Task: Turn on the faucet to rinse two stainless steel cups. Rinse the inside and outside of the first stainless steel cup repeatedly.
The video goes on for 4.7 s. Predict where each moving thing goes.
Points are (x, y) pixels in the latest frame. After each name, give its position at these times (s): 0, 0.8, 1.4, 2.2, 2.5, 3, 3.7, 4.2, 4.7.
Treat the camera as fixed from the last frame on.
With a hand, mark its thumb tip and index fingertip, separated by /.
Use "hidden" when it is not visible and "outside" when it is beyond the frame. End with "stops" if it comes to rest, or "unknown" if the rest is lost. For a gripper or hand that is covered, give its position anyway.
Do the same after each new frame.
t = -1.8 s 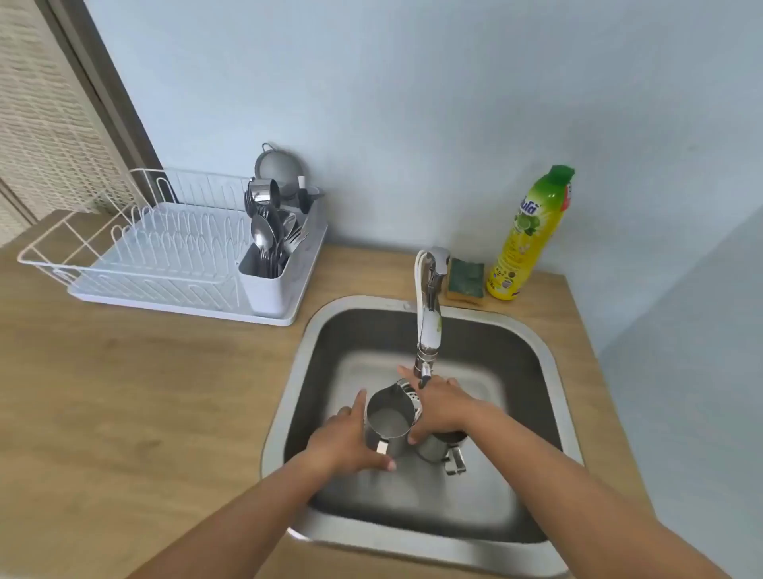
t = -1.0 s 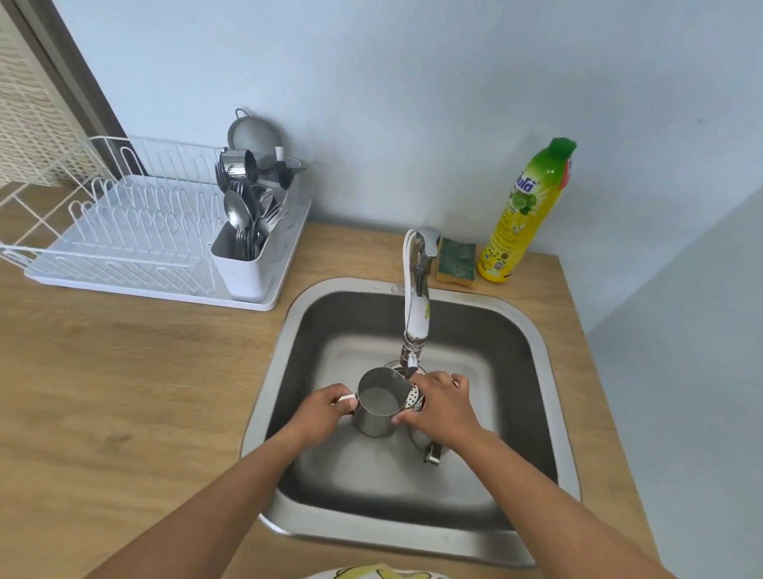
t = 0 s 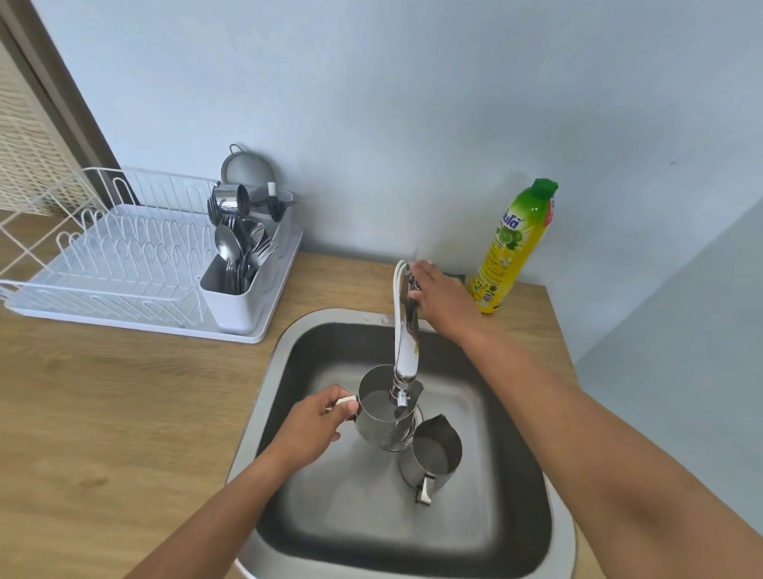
stainless steel cup with handle: (386, 407) (385, 411) (397, 424) (383, 428) (386, 429) (403, 428) (391, 442) (395, 434) (395, 437)
stainless steel cup with handle: (432, 454) (432, 454) (442, 463) (450, 406) (454, 400) (463, 399) stops
left hand: (354, 401)/(355, 409) (354, 405)/(355, 411) (365, 418)/(365, 426) (351, 423)/(354, 432) (354, 423)/(356, 433) (370, 429)/(370, 438) (359, 423)/(359, 435) stops
right hand: (415, 291)/(413, 261) (421, 279)/(414, 259) (437, 422)/(462, 385) (450, 423)/(468, 369) (457, 415)/(471, 361) (398, 463)/(414, 405) (391, 452)/(406, 410) (396, 446)/(409, 408) (397, 444)/(408, 407)

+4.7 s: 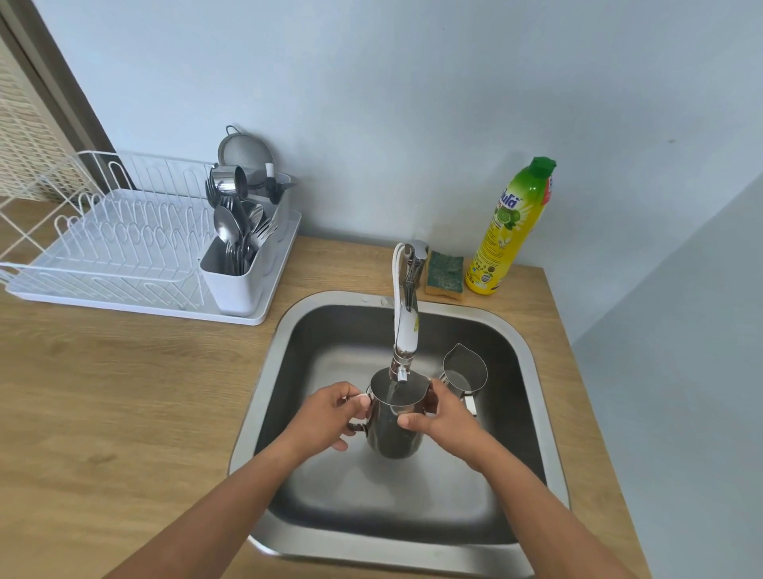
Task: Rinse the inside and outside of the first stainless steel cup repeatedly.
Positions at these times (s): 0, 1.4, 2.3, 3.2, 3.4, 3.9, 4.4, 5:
stainless steel cup with handle: (396, 413) (385, 438) (408, 429) (389, 373) (376, 385) (385, 443) (423, 396) (372, 372)
left hand: (363, 396)/(364, 407) (345, 393)/(349, 400) (367, 405)/(370, 421) (357, 393)/(355, 391) (344, 380)/(344, 378) (346, 407)/(349, 418) (379, 402)/(380, 404) (342, 372)/(345, 372)
right hand: (398, 420)/(408, 385) (395, 397)/(395, 431) (388, 423)/(422, 383) (385, 406)/(409, 353) (369, 419)/(397, 375) (380, 447)/(404, 416) (415, 425)/(442, 365) (375, 407)/(397, 360)

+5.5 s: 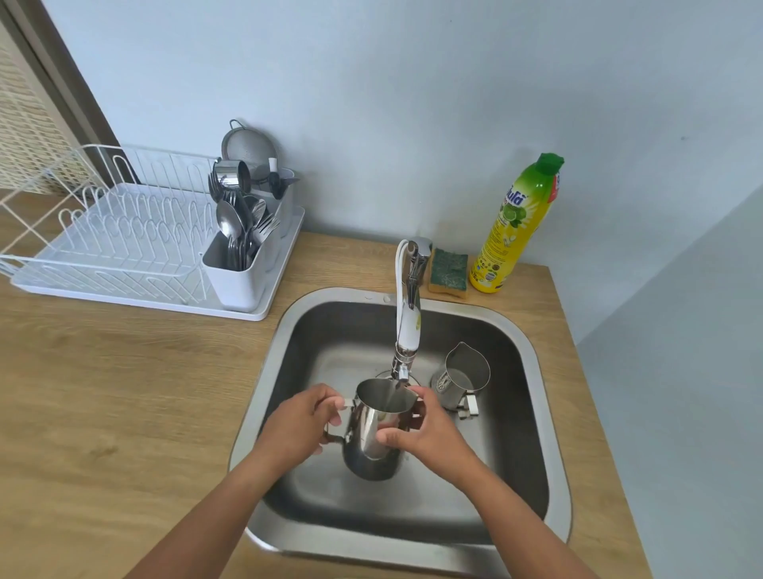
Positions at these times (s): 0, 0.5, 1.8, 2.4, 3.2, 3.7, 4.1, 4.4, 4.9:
stainless steel cup with handle: (378, 427) (396, 393) (395, 408) (396, 402) (388, 423) (391, 432) (398, 426) (409, 424) (405, 384)
left hand: (337, 397)/(343, 408) (358, 384)/(360, 391) (359, 389)/(360, 396) (360, 391)/(362, 391) (348, 385)/(351, 392) (348, 394)/(350, 411) (353, 396)/(355, 411) (364, 409)/(369, 419) (363, 402)/(370, 398)
right hand: (375, 444)/(398, 397) (389, 421)/(417, 368) (393, 419)/(415, 375) (394, 420)/(420, 378) (383, 394)/(410, 386) (387, 384)/(400, 418) (380, 399)/(411, 389) (386, 417)/(419, 372) (397, 417)/(420, 356)

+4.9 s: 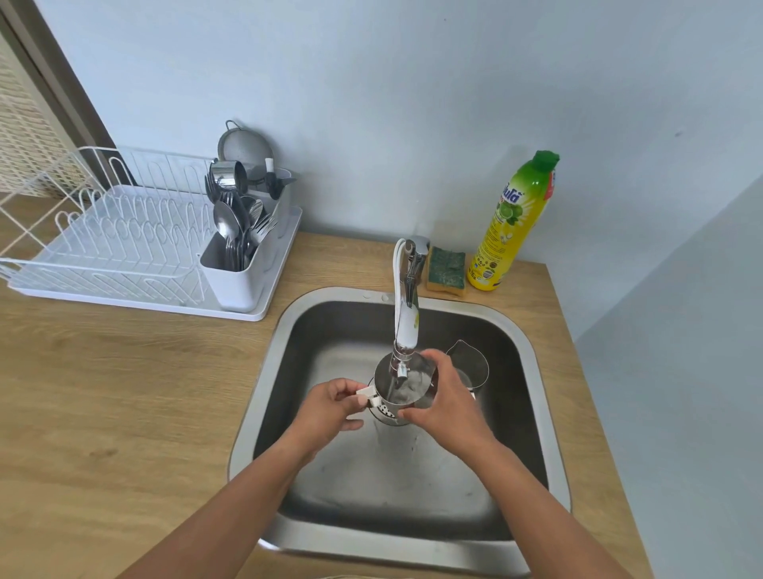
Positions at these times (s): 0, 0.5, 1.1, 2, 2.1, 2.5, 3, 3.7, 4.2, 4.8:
stainless steel cup with handle: (404, 382) (376, 368) (354, 422) (415, 386) (409, 376) (376, 369) (376, 419) (395, 404) (394, 413) (386, 431)
left hand: (362, 401)/(369, 397) (347, 379)/(350, 374) (325, 381)/(328, 388) (369, 394)/(374, 392) (365, 389)/(368, 386) (339, 378)/(344, 375) (334, 389)/(339, 393) (353, 394)/(356, 400) (352, 399)/(355, 405) (343, 390)/(348, 405)
right hand: (397, 415)/(419, 354) (379, 404)/(402, 350) (356, 432)/(384, 395) (411, 413)/(431, 356) (407, 405)/(426, 350) (382, 406)/(401, 352) (381, 424)/(401, 386) (382, 419)/(410, 369) (384, 420)/(407, 374) (388, 394)/(397, 399)

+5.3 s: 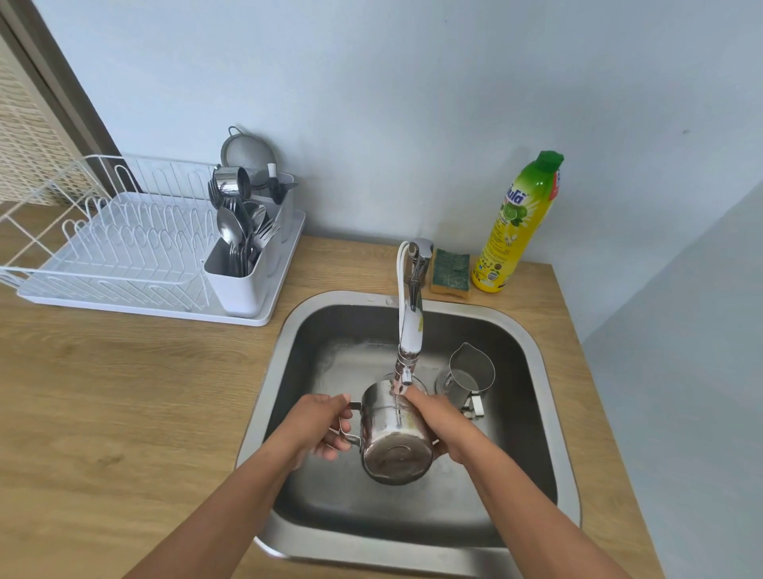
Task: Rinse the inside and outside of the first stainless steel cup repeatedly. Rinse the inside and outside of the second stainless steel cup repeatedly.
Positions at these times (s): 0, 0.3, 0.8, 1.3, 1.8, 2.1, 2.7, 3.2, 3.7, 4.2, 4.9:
stainless steel cup with handle: (396, 432) (401, 438) (411, 407) (396, 416) (394, 419) (401, 429) (398, 448) (389, 414) (364, 362) (350, 361) (351, 365)
stainless steel cup with handle: (466, 376) (466, 376) (466, 376) (466, 376) (466, 376) (466, 376) (470, 374) (470, 375) (437, 401) (405, 416) (404, 414)
left hand: (348, 395)/(351, 417) (357, 405)/(356, 418) (372, 418)/(372, 421) (358, 408)/(360, 412) (362, 408)/(359, 407) (357, 400)/(364, 404) (344, 427)/(356, 444) (339, 401)/(349, 407) (342, 389)/(336, 391) (333, 384)/(328, 386) (396, 452)/(383, 388)
right hand: (396, 384)/(397, 414) (385, 410)/(407, 395) (400, 443)/(416, 375) (395, 437)/(406, 378) (393, 433)/(407, 381) (392, 420)/(414, 384) (470, 395)/(487, 394) (468, 399)/(461, 412) (450, 421)/(444, 435) (428, 423)/(428, 446) (436, 427)/(427, 447)

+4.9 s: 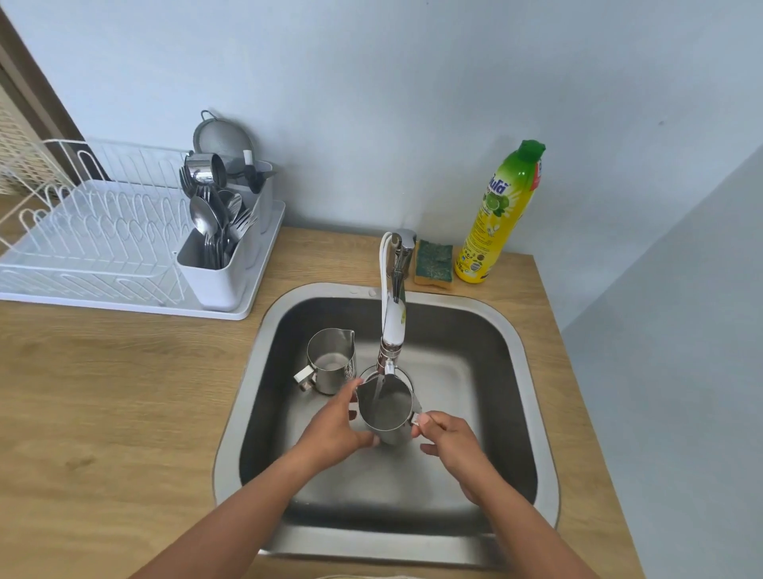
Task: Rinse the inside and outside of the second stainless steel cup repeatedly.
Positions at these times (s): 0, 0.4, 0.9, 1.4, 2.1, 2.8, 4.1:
stainless steel cup with handle: (386, 407) (406, 390) (385, 373) (360, 370) (365, 439) (407, 399) (367, 417)
left hand: (380, 443)/(366, 380) (393, 423)/(386, 376) (372, 397)/(362, 344) (357, 401)/(342, 342) (365, 416)/(342, 395) (389, 430)/(379, 384) (364, 408)/(340, 376)
right hand: (420, 417)/(411, 438) (435, 408)/(423, 423) (415, 392)/(402, 399) (393, 387)/(384, 398) (404, 402)/(408, 428) (434, 392)/(443, 413) (406, 386)/(405, 405)

